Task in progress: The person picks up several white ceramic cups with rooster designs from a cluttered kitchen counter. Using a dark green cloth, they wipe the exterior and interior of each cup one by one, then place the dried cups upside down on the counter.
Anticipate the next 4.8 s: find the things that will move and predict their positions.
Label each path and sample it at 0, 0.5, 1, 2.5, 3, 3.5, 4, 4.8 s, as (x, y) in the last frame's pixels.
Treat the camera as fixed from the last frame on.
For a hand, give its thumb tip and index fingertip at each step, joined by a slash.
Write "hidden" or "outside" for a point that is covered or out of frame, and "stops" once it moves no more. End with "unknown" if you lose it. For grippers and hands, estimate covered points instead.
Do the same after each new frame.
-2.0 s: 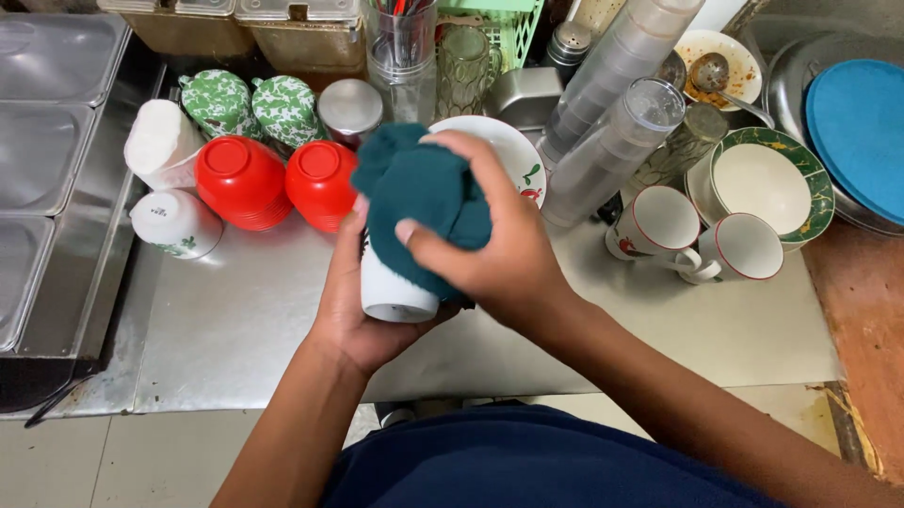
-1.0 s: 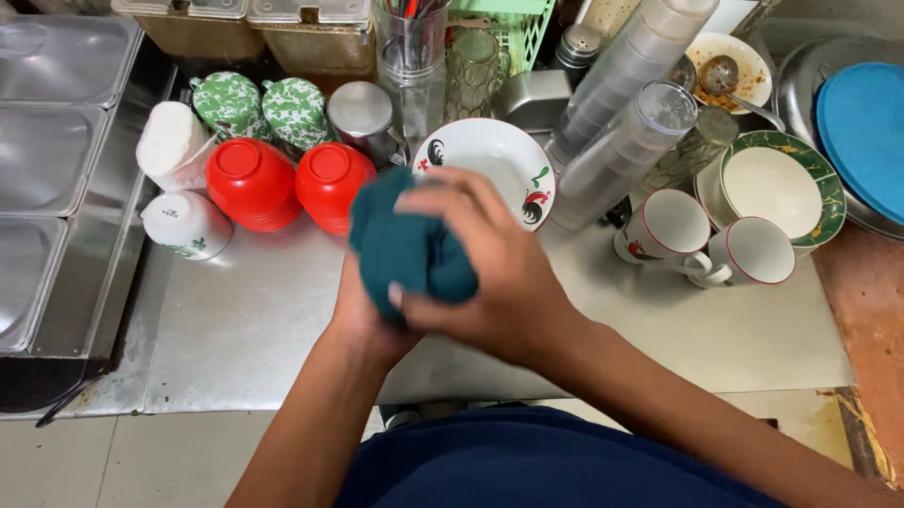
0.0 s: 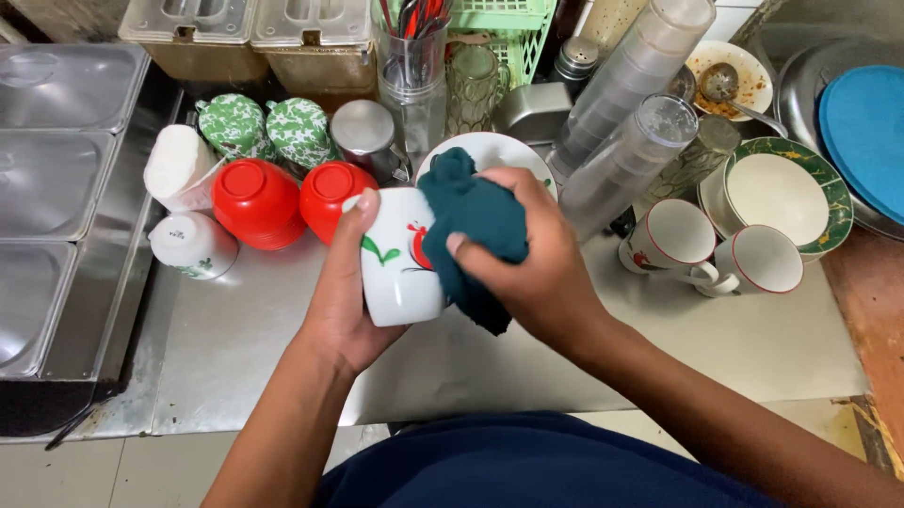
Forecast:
white rooster mug: (395, 257) (387, 262) (386, 238) (406, 168) (423, 170) (416, 183) (434, 196) (434, 292)
dark green cloth: (473, 233) (445, 259) (464, 254) (476, 261) (492, 255) (493, 270) (493, 276) (458, 249)
left hand: (357, 189)/(415, 199) (355, 206)/(398, 214) (387, 182)/(404, 196) (393, 132)/(400, 126) (436, 148)/(424, 122) (458, 176)/(432, 141) (478, 209)/(427, 156) (473, 316)/(443, 260)
right hand: (453, 252)/(473, 185) (452, 291)/(440, 230) (449, 248)/(438, 224) (487, 202)/(450, 227) (500, 199)/(467, 221) (488, 211)/(453, 231) (484, 218)/(476, 239) (477, 287)/(492, 203)

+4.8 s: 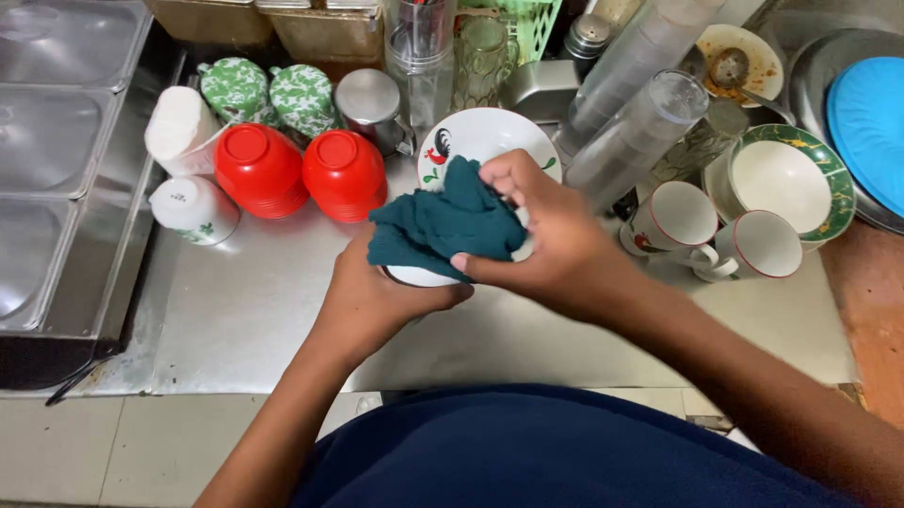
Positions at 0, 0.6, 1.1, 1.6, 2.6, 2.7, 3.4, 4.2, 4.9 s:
white rooster mug: (424, 268) (420, 299) (419, 310) (406, 296) (204, 288) (210, 283) (180, 286) (152, 254) (150, 257)
dark green cloth: (449, 226) (432, 258) (445, 283) (437, 268) (484, 243) (485, 245) (475, 259) (471, 274) (468, 282)
left hand: (461, 294)/(435, 237) (460, 322)/(435, 247) (449, 342)/(445, 255) (424, 337)/(427, 230) (158, 281)/(205, 248) (170, 278)/(215, 248) (161, 285)/(205, 254) (140, 235)/(212, 252) (96, 244)/(145, 273)
right hand: (466, 265)/(485, 181) (457, 295)/(452, 270) (447, 312)/(434, 303) (423, 292)/(420, 298) (538, 244)/(538, 281) (537, 247)/(536, 283) (523, 263)/(529, 300) (519, 275)/(524, 309) (514, 283)/(514, 313)

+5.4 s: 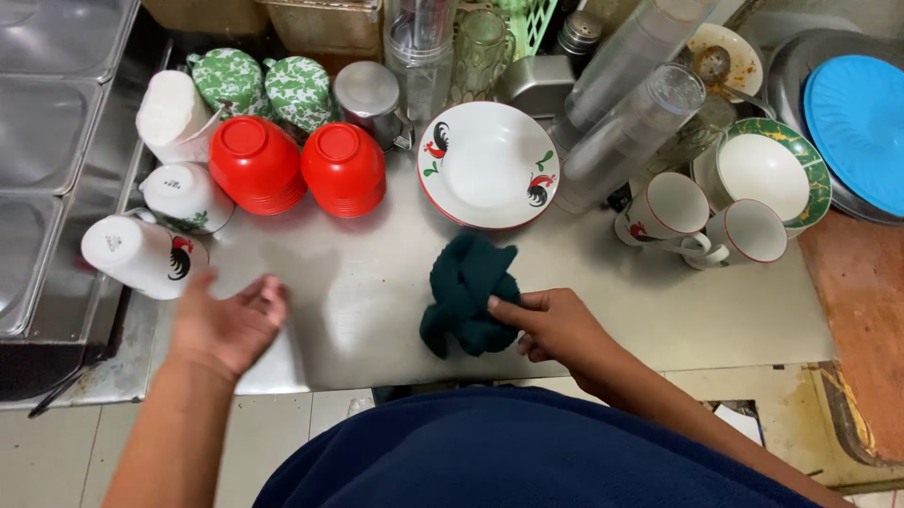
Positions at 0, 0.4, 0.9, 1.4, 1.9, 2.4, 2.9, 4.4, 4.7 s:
white rooster mug: (662, 212) (662, 212) (657, 218) (556, 211) (362, 269) (349, 273) (404, 270) (435, 260) (421, 275)
dark green cloth: (469, 294) (476, 304) (476, 304) (476, 304) (476, 304) (456, 296) (470, 268) (486, 250) (474, 257)
left hand: (213, 269)/(263, 277) (331, 261)/(355, 275) (380, 258)/(396, 274) (491, 204)/(499, 196) (314, 251)/(360, 251) (279, 244)/(329, 248) (385, 220)/(404, 240) (413, 211)/(422, 237) (394, 230)/(431, 251)
right hand: (493, 302)/(496, 325) (624, 252)/(643, 228) (638, 241)/(649, 246) (601, 215)/(575, 223) (493, 242)/(492, 236) (455, 293)/(453, 277) (448, 287)/(431, 238) (486, 240)/(462, 237) (468, 294)/(445, 217)

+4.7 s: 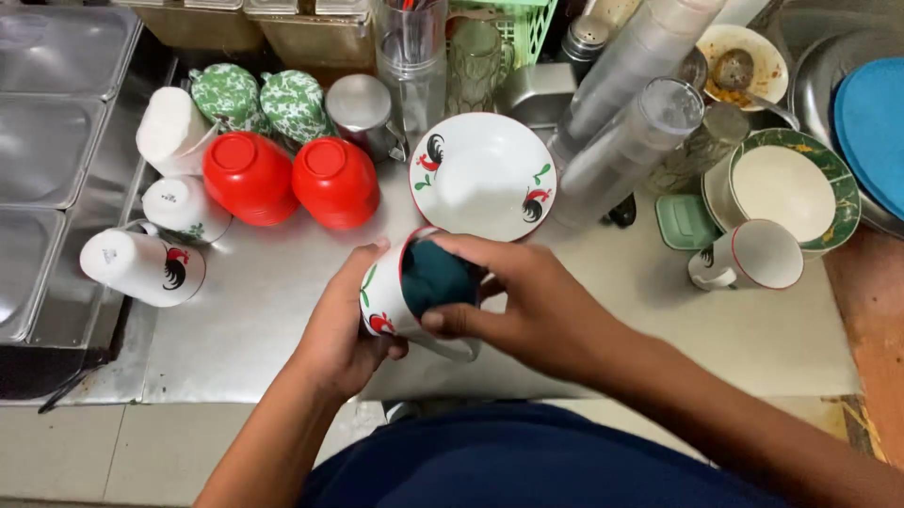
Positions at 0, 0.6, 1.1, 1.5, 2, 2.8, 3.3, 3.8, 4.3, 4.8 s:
white rooster mug: (403, 286) (435, 248) (403, 249) (400, 274) (393, 284) (369, 305) (353, 268) (405, 271) (437, 302) (446, 315)
dark green cloth: (439, 277) (487, 215) (467, 234) (440, 239) (442, 271) (400, 298) (505, 246) (493, 288) (519, 282) (551, 296)
left hand: (376, 240)/(415, 261) (403, 197)/(417, 227) (369, 199)/(394, 219) (369, 220)/(408, 246) (354, 232)/(387, 253) (329, 259)/(371, 276) (292, 228)/(364, 226) (369, 219)/(419, 225) (426, 235)/(468, 236) (449, 287)/(471, 239)
right hand: (438, 313)/(418, 231) (459, 221)/(445, 246) (487, 212)/(502, 251) (469, 269)/(451, 215) (443, 285)/(447, 290) (387, 328)/(414, 255) (577, 159)/(504, 156) (507, 224)/(470, 221) (478, 223)/(480, 207) (501, 215)/(485, 250)

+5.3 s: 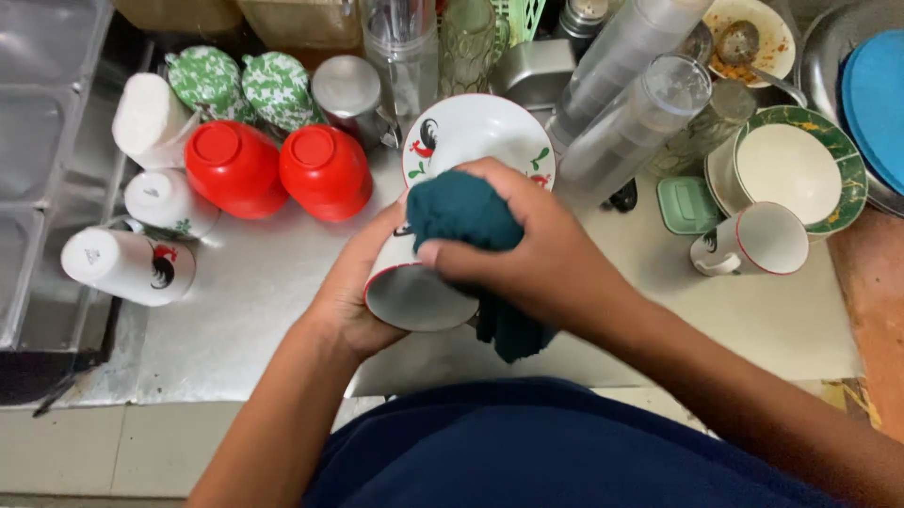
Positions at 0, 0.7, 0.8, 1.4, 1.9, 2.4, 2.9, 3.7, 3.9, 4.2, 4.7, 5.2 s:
white rooster mug: (417, 275) (401, 244) (388, 240) (388, 238) (404, 253) (402, 245) (407, 252) (415, 236) (438, 248) (444, 251) (432, 266) (408, 233)
dark green cloth: (473, 237) (486, 256) (480, 256) (498, 272) (521, 304) (510, 265) (503, 298) (522, 320) (515, 299) (522, 299) (515, 273) (533, 282)
left hand: (409, 197)/(456, 203) (360, 181)/(413, 191) (347, 181)/(393, 189) (349, 176)/(405, 187) (363, 192)/(417, 204) (352, 192)/(413, 201) (359, 193)/(426, 205) (378, 193)/(439, 198) (417, 200)/(462, 211) (438, 203)/(476, 213) (415, 201)/(468, 211) (360, 170)/(427, 214)
right hand: (432, 261)/(442, 207) (439, 203)/(444, 209) (442, 203)/(449, 212) (449, 274)/(454, 244) (460, 273)/(473, 248) (480, 210)/(475, 196) (485, 228)/(469, 219) (485, 238)/(468, 230) (493, 207)/(478, 209) (495, 217)/(488, 209) (478, 213)/(486, 191) (487, 220)/(470, 207)

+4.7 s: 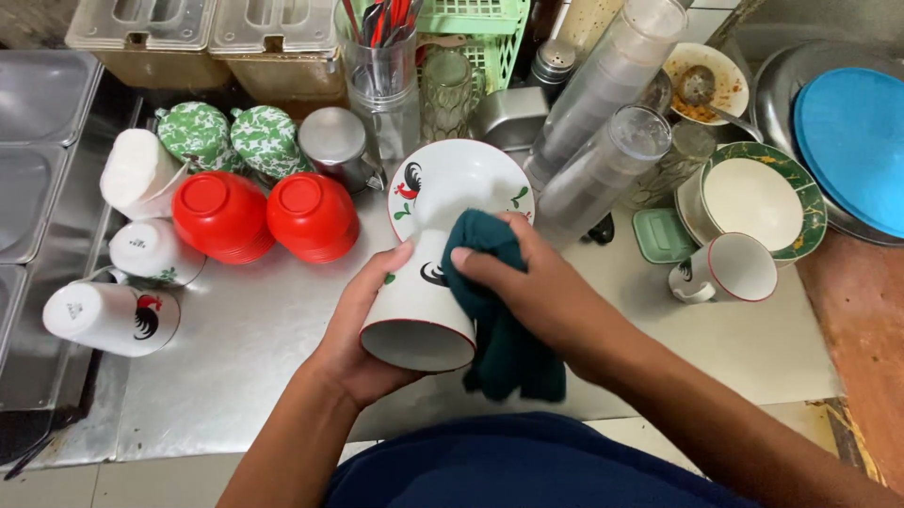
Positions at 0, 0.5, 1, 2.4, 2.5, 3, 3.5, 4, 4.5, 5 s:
white rooster mug: (421, 303) (397, 272) (416, 283) (454, 296) (442, 310) (443, 315) (434, 332) (422, 318) (422, 326) (399, 333)
dark green cloth: (501, 308) (519, 316) (515, 307) (480, 243) (459, 268) (464, 274) (487, 291) (488, 296) (496, 295) (500, 309)
left hand: (403, 242)/(454, 249) (349, 212)/(415, 252) (365, 224)/(419, 272) (433, 262)/(416, 247) (420, 266)/(407, 241) (425, 266)/(410, 240) (439, 299)/(420, 267) (427, 311)/(394, 269) (432, 317)/(389, 296) (412, 314)/(367, 305)
right hand: (464, 252)/(471, 229) (473, 259)/(456, 245) (468, 240)/(460, 241) (454, 247)/(474, 204) (440, 283)/(455, 235) (446, 281)/(454, 238) (450, 280)/(446, 252) (452, 273)/(451, 258) (453, 278)/(454, 247) (454, 289)/(458, 264)

